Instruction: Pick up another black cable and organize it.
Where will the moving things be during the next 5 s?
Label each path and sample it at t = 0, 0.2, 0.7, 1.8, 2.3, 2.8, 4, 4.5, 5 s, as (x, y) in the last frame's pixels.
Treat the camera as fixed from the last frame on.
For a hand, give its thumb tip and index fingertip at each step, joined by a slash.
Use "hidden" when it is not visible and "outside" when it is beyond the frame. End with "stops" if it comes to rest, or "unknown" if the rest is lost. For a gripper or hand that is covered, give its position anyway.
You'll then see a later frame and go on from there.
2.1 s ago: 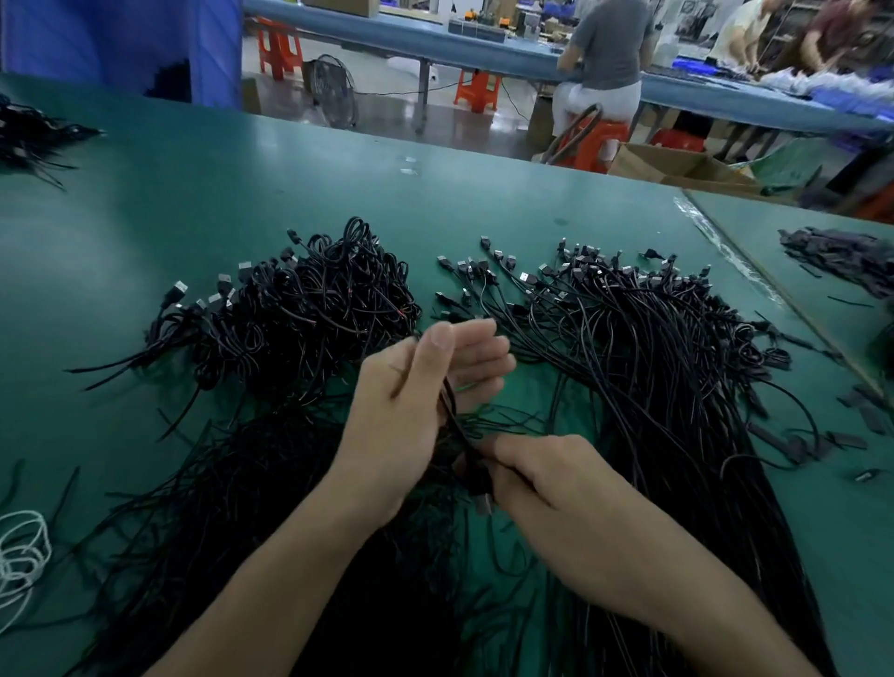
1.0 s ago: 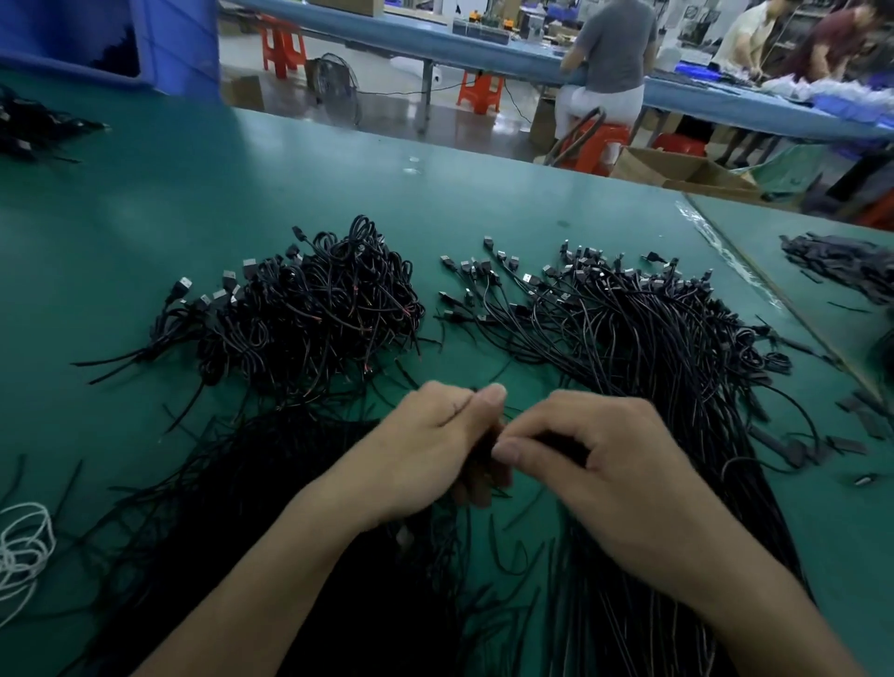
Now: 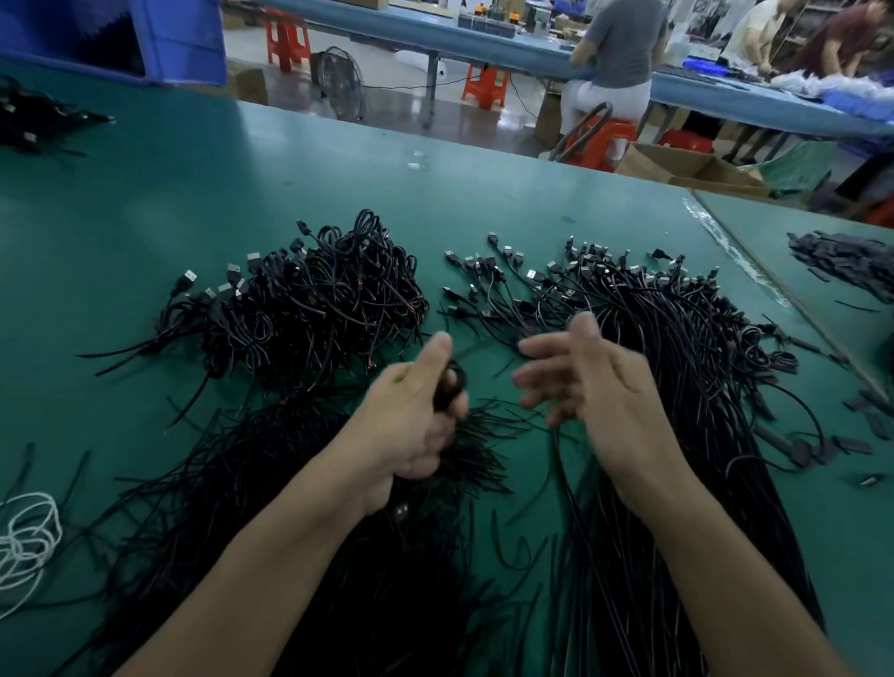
black USB cable: (436, 412) (402, 397) (400, 377) (455, 390) (454, 388) (442, 465) (453, 470) (470, 449) (467, 444)
left hand: (449, 328)/(466, 409) (386, 302)/(409, 380) (380, 299)/(418, 370) (451, 315)/(514, 364) (443, 318)/(509, 351) (481, 387)/(471, 437) (505, 463)/(493, 463) (508, 396)/(530, 413) (503, 397)/(505, 421)
right hand: (568, 314)/(517, 357) (484, 446)/(491, 449) (487, 432)/(491, 445) (491, 395)/(493, 407) (483, 390)/(473, 400) (486, 426)/(468, 428) (493, 433)/(488, 433) (521, 412)/(503, 407) (512, 433)/(493, 433)

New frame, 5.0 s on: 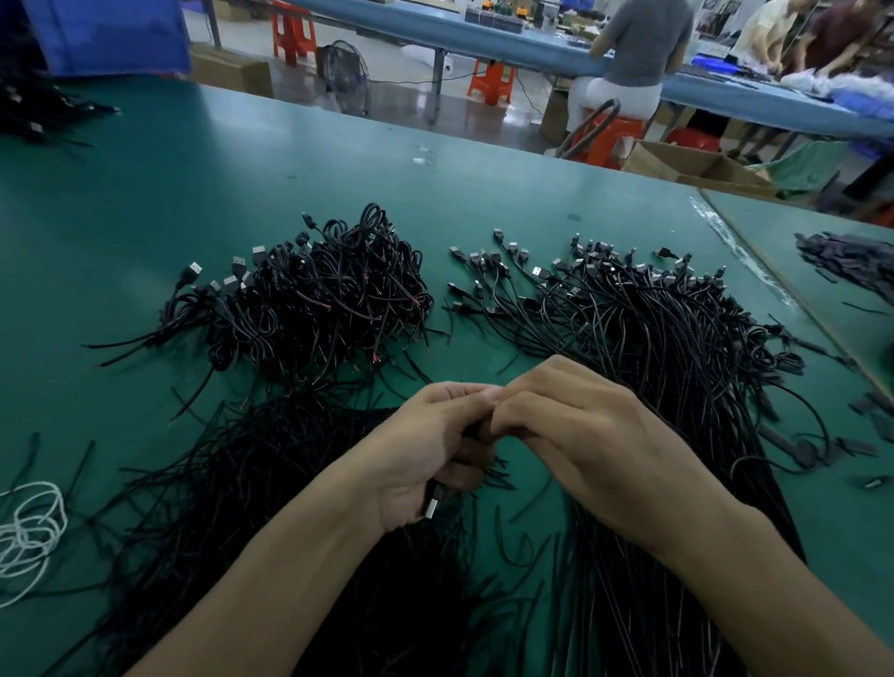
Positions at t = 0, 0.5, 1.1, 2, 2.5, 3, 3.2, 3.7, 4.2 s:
black USB cable: (472, 440) (515, 376) (524, 379) (504, 397) (543, 395) (484, 411) (471, 415) (323, 296) (287, 267)
black twist tie: hidden (529, 370) (527, 382) (505, 403) hidden hidden hidden hidden hidden
left hand: (509, 393)/(511, 417) (524, 377)/(540, 353) (497, 353)/(526, 345) (455, 323)/(545, 368) (547, 399)/(520, 442) (510, 340)/(518, 424) (507, 402)/(490, 447) (347, 286)/(330, 311) (302, 248)/(271, 238)
right hand: (517, 429)/(499, 430) (534, 371)/(556, 376) (536, 392)/(572, 385) (508, 404)/(555, 408) (553, 379)/(587, 393) (480, 409)/(507, 413) (489, 422)/(518, 409) (539, 387)/(556, 334) (561, 338)/(557, 353)

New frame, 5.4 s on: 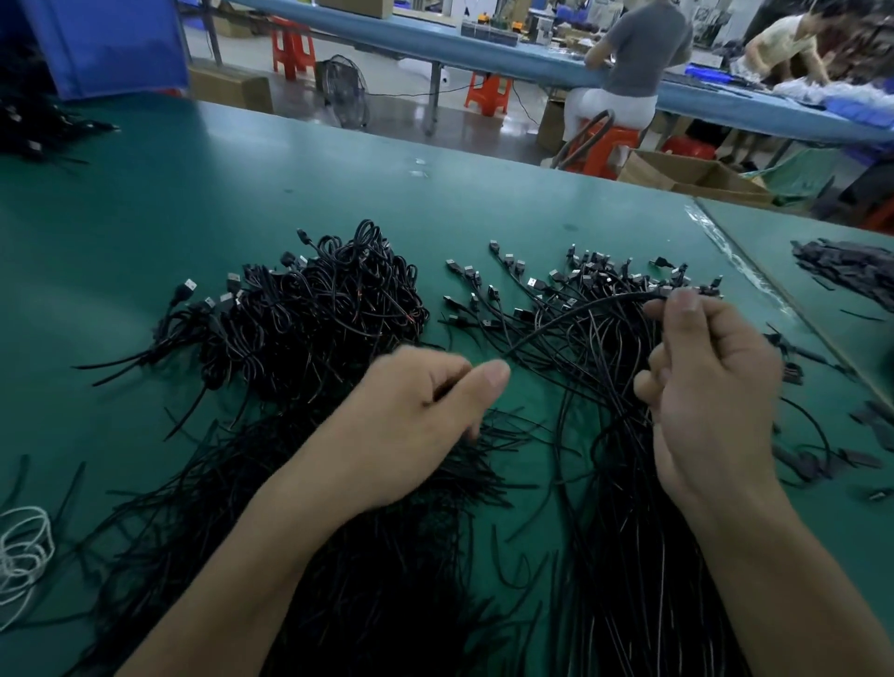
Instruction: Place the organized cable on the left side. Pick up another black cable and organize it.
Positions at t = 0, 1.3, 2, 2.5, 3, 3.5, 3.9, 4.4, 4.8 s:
black USB cable: (587, 307) (470, 422) (425, 370) (496, 458) (496, 452) (416, 402) (400, 387) (416, 384) (417, 386)
left hand: (504, 364)/(461, 439) (468, 331)/(509, 325) (409, 275)/(463, 303) (539, 387)/(512, 501) (508, 378)/(536, 442) (410, 311)/(427, 396) (384, 303)/(419, 387) (403, 315)/(437, 382) (412, 319)/(419, 370)
right hand: (679, 290)/(646, 312) (496, 463)/(502, 491) (482, 439)/(455, 451) (520, 437)/(518, 435) (509, 417)/(512, 410) (487, 445)/(491, 444) (467, 477)/(468, 476) (476, 483)/(468, 472) (508, 495)/(508, 486)

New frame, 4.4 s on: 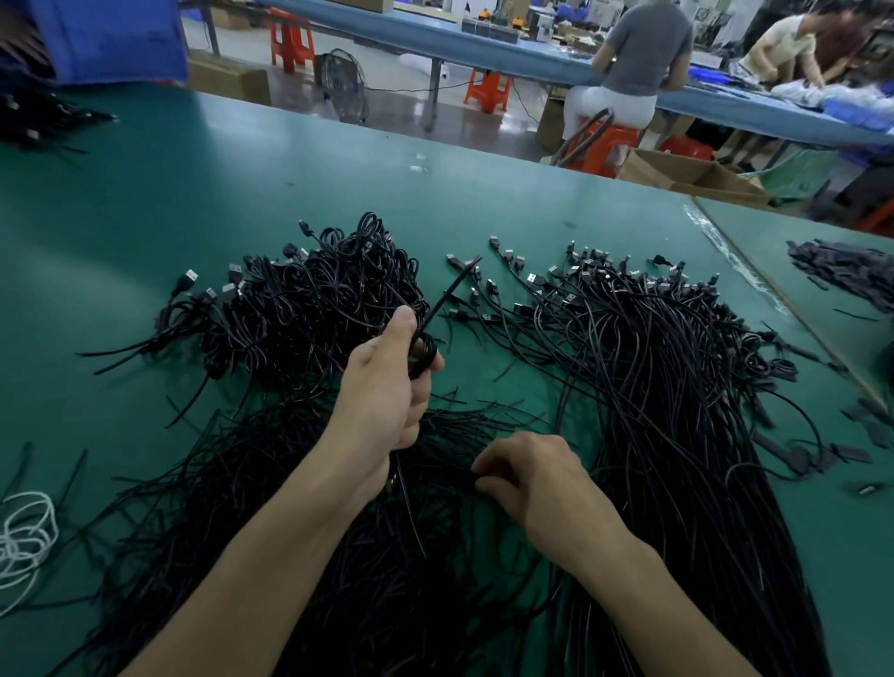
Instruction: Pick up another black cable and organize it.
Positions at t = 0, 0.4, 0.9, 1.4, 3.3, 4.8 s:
black USB cable: (418, 374) (419, 377) (440, 386) (468, 392) (477, 463) (517, 377)
black twist tie: hidden (493, 493) (516, 408) (459, 377) hidden hidden
left hand: (406, 306)/(439, 373) (414, 310)/(421, 360) (443, 321)/(429, 382) (454, 310)/(522, 365) (516, 461)/(524, 459) (508, 367)/(530, 432)
right hand: (476, 474)/(468, 464) (507, 485)/(507, 477) (547, 408)/(531, 414) (495, 398)/(476, 389) (516, 421)/(512, 419) (538, 381)/(560, 382)

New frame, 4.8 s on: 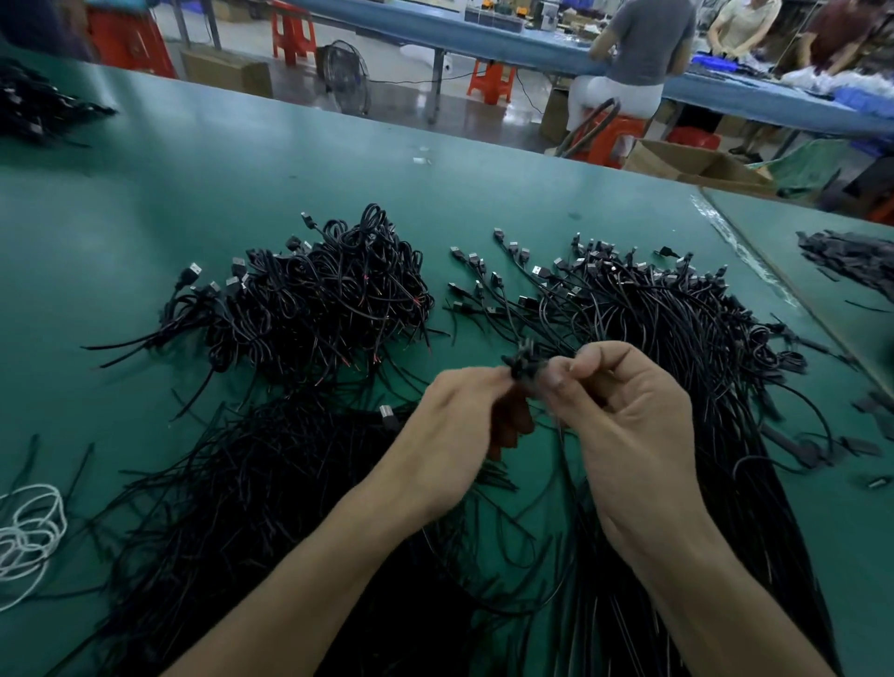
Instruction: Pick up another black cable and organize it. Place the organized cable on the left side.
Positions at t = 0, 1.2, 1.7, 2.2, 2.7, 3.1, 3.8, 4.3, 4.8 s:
black USB cable: (524, 368) (504, 399) (462, 371) (301, 266) hidden hidden hidden hidden hidden
black USB cable: hidden hidden hidden hidden (558, 342) (512, 396) (516, 445) (461, 388) (498, 403)
left hand: (514, 358)/(537, 424) (515, 329)/(512, 445) (480, 378)/(485, 383) (347, 269)/(314, 238) (511, 356)/(502, 389) (534, 353)/(558, 439) (554, 377)/(543, 472) (473, 293)/(454, 361) (521, 370)/(528, 429)
right hand: (545, 372)/(568, 373) (511, 399)/(533, 404) (510, 379)/(522, 374) (569, 350)/(548, 358) (604, 340)/(579, 366) (522, 397)/(509, 422) (534, 432)/(552, 445) (520, 407)/(506, 435) (513, 401)/(528, 416)

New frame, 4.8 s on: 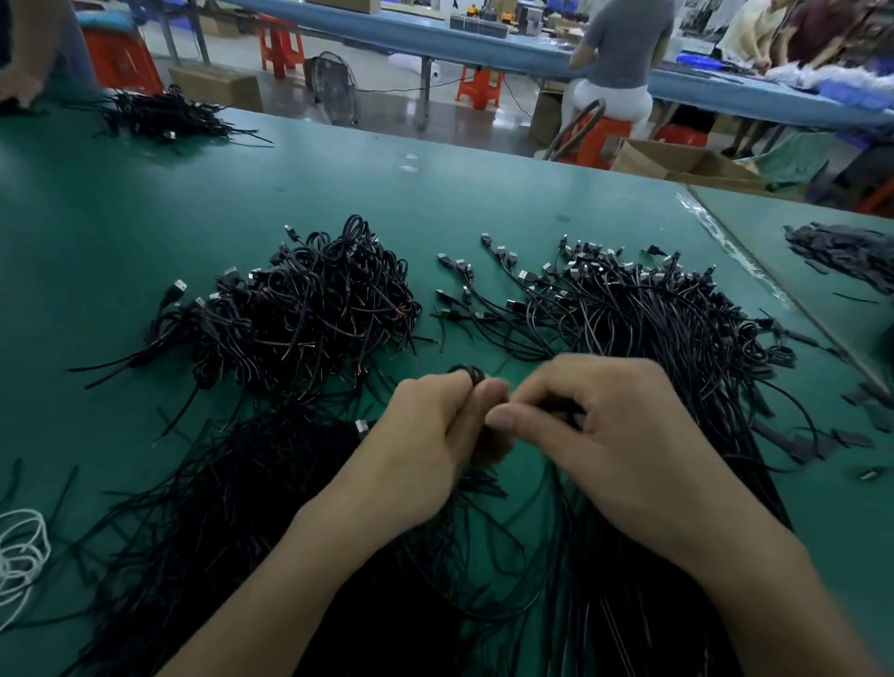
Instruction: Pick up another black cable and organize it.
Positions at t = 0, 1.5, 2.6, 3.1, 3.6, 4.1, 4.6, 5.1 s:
black USB cable: (478, 412) (477, 446) (420, 397) (456, 400) (452, 416) (449, 462) (459, 478) (467, 470)
black twist tie: hidden hidden (496, 381) (451, 389) hidden hidden hidden hidden
left hand: (501, 377)/(510, 435) (482, 372)/(488, 426) (417, 331)/(447, 412) (437, 322)/(512, 369) (442, 326)/(454, 425) (466, 337)/(451, 447) (473, 356)/(454, 477) (487, 359)/(493, 469)
right hand: (489, 410)/(508, 423) (488, 409)/(484, 404) (513, 395)/(510, 414) (472, 412)/(470, 388) (475, 449)/(459, 446) (465, 440)/(462, 446) (465, 461)/(469, 458) (473, 455)/(490, 435)

